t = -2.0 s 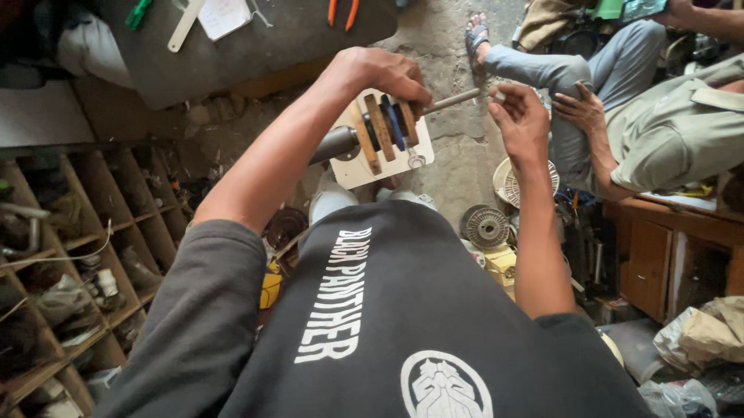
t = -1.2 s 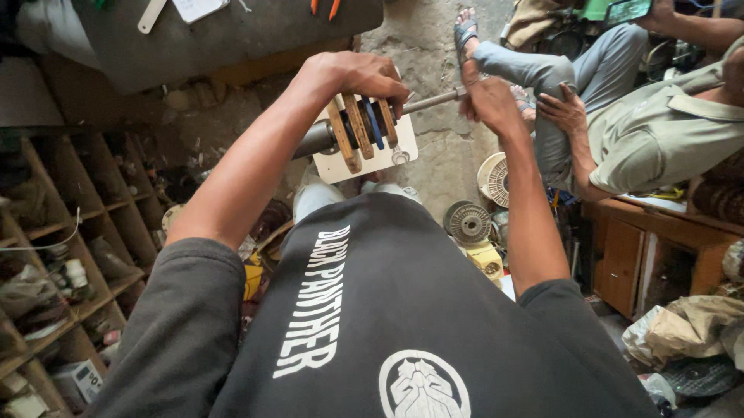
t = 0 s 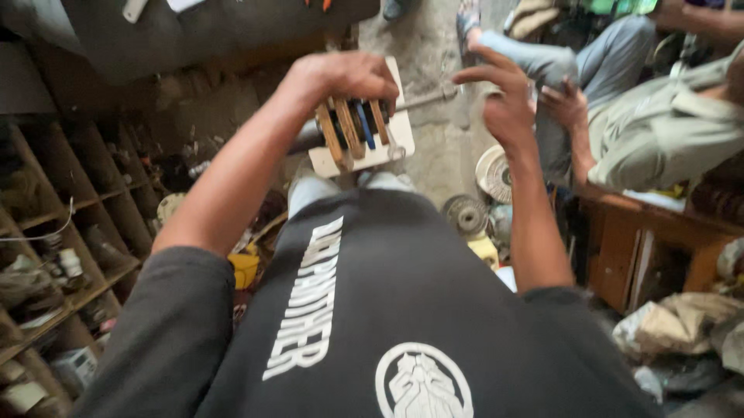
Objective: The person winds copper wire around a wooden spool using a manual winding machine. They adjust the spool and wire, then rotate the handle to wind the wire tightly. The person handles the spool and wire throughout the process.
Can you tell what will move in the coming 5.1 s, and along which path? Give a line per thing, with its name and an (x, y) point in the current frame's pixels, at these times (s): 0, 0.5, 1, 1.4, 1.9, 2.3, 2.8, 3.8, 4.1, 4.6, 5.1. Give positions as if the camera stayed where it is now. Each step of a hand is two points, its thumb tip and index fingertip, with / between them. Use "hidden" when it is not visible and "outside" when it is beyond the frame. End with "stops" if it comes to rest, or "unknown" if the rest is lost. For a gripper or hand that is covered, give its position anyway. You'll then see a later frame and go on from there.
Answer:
wooden spool with blue disc: (352, 125) (350, 135) (359, 122) (362, 123) (362, 125) (365, 123) (364, 125) (374, 121) (360, 112) (357, 108) (353, 122)
small metal nut: (449, 92) (439, 102) (451, 88) (438, 94) (430, 93) (426, 92) (424, 99) (413, 92) (411, 90) (408, 87) (398, 105)
left hand: (390, 100)/(390, 113) (391, 102)/(390, 112) (396, 97)/(393, 103) (393, 96)/(392, 106) (390, 104)/(396, 107) (396, 100)/(397, 107) (404, 98)/(404, 106) (410, 94)/(414, 84) (387, 89)/(394, 92) (392, 88)/(400, 83) (397, 83)/(398, 78)
right hand: (488, 106)/(460, 84) (487, 98)/(456, 85) (483, 98)/(452, 90) (476, 89)/(443, 83) (450, 79)/(445, 85) (457, 48)/(439, 70) (461, 57)/(442, 84) (438, 56)/(431, 71) (439, 54)/(432, 73) (426, 67)/(418, 78) (419, 64)/(415, 79)

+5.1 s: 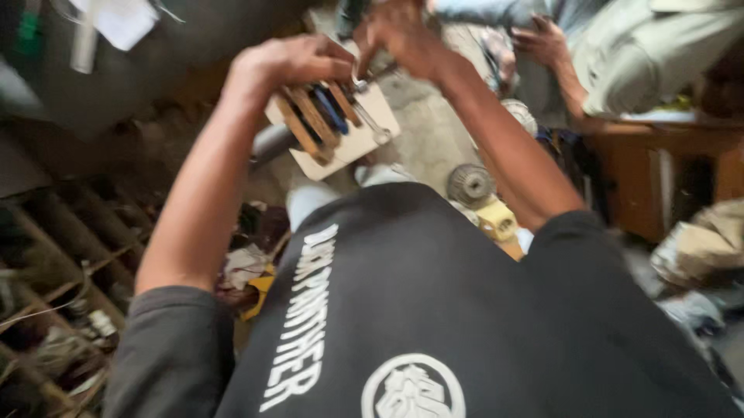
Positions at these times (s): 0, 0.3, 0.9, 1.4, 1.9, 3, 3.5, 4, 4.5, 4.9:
wooden spool with blue disc: (316, 116) (316, 99) (315, 103) (317, 96) (326, 102) (347, 95) (355, 101) (354, 106) (363, 125) (360, 127)
small metal nut: (362, 85) (358, 70) (361, 69) (357, 69) (358, 74) hidden hidden hidden hidden hidden
left hand: (349, 64)/(352, 57) (342, 61)/(343, 69) (343, 63)/(345, 73) (345, 58)/(344, 57) (347, 45)/(337, 40) (326, 130)/(304, 105) (336, 141)/(315, 118) (332, 142)/(308, 112) (367, 90)/(350, 39) (399, 106)/(361, 27)
right hand: (371, 36)/(374, 52) (376, 21)/(373, 37) (376, 33)/(368, 50) (373, 73)/(364, 59) (367, 81)/(359, 54) (384, 132)/(356, 41) (390, 140)/(363, 51) (390, 143)/(364, 55) (387, 146)/(367, 59) (398, 108)/(374, 55)

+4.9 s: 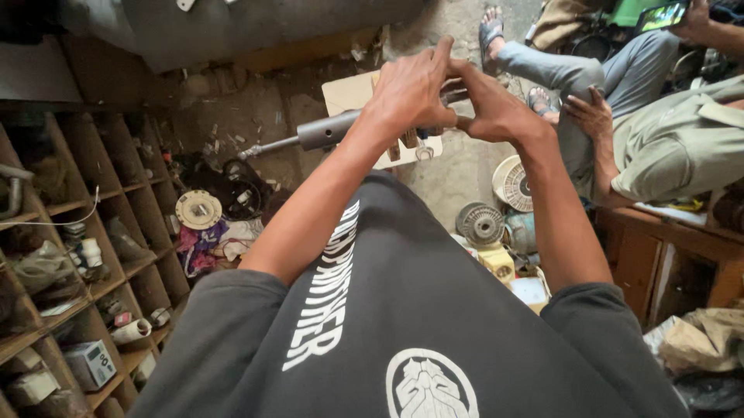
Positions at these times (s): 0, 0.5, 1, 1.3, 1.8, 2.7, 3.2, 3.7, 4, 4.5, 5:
wooden spool with blue disc: (409, 130) (412, 128) (406, 103) (400, 104) (401, 103) (412, 109) (415, 110) (417, 112) (413, 105) (419, 106) (423, 97)
left hand: (451, 122)/(443, 45) (448, 111)/(446, 51) (246, 112)/(235, 104) (265, 131)/(262, 133) (266, 127)/(260, 136) (268, 132)/(261, 140) (267, 131)/(261, 139) (267, 131)/(261, 140) (269, 130)/(262, 137) stops
right hand: (448, 124)/(444, 72) (454, 100)/(443, 89) (438, 107)/(425, 58) (416, 103)/(414, 53) (414, 93)/(412, 54) (436, 95)/(432, 91) (442, 100)/(429, 96) (454, 96)/(446, 104) (439, 91)/(431, 86) (444, 83)/(447, 99) (452, 85)/(448, 98)

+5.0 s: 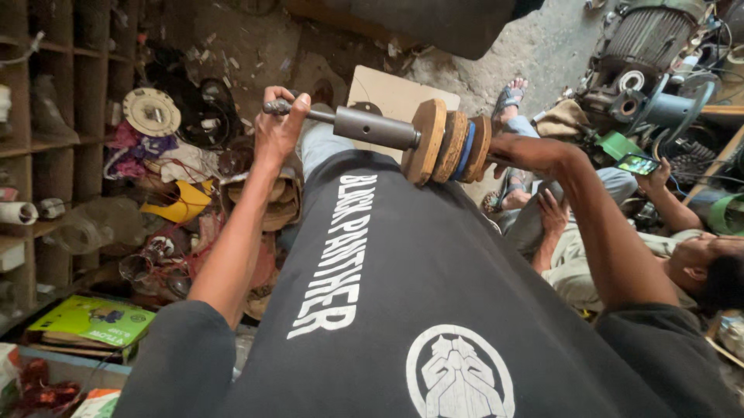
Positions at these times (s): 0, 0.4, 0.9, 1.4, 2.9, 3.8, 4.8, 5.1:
wooden spool with blue disc: (448, 145) (454, 139) (454, 146) (475, 155) stops
steel wrench: hidden hidden hidden hidden (484, 215) (490, 203) (515, 147) (488, 196)
metal crank handle: (277, 107) (277, 105) (276, 106) (275, 114) (323, 129) (324, 118) (307, 124) (306, 117)
left hand: (305, 100)/(288, 102) (295, 93)/(289, 102) (298, 95)/(292, 98) (296, 101)/(291, 109) (323, 123)/(321, 118) (327, 119)/(322, 115) (325, 114)/(322, 119) (326, 109)/(321, 101)
right hand: (484, 157)/(472, 162) (491, 146)/(489, 152) (488, 158)/(484, 145) (506, 136)/(499, 138) (482, 237)/(476, 244) (486, 227)/(489, 223) (513, 130)/(506, 142) (489, 195)/(485, 213)

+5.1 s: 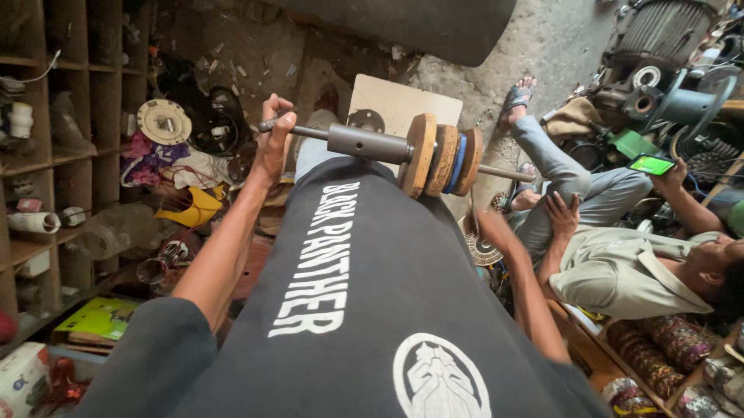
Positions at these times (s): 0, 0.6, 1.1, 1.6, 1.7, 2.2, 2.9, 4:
wooden spool with blue disc: (442, 159) (442, 159) (442, 159) (442, 159) (442, 159) (458, 173) (468, 169) (474, 193)
steel wrench: (473, 207) (539, 177) (537, 116) (501, 123) (507, 116) (668, 185) (560, 229) (459, 234)
metal crank handle: (269, 125) (281, 117) (277, 113) (287, 120) (290, 127) (267, 167) (263, 122) (309, 169)
left hand: (290, 117)/(289, 110) (297, 113)/(294, 92) (295, 109)/(290, 87) (305, 119)/(300, 94) (309, 116)/(303, 97) (252, 160)/(271, 132) (231, 140)/(251, 97) (299, 180)/(308, 177)
right hand: (473, 206)/(471, 224) (565, 195)/(553, 222) (600, 67)/(576, 82) (499, 96)/(501, 112) (521, 92)/(521, 107) (721, 184)/(716, 185) (539, 267)/(554, 241) (443, 272)/(462, 247)

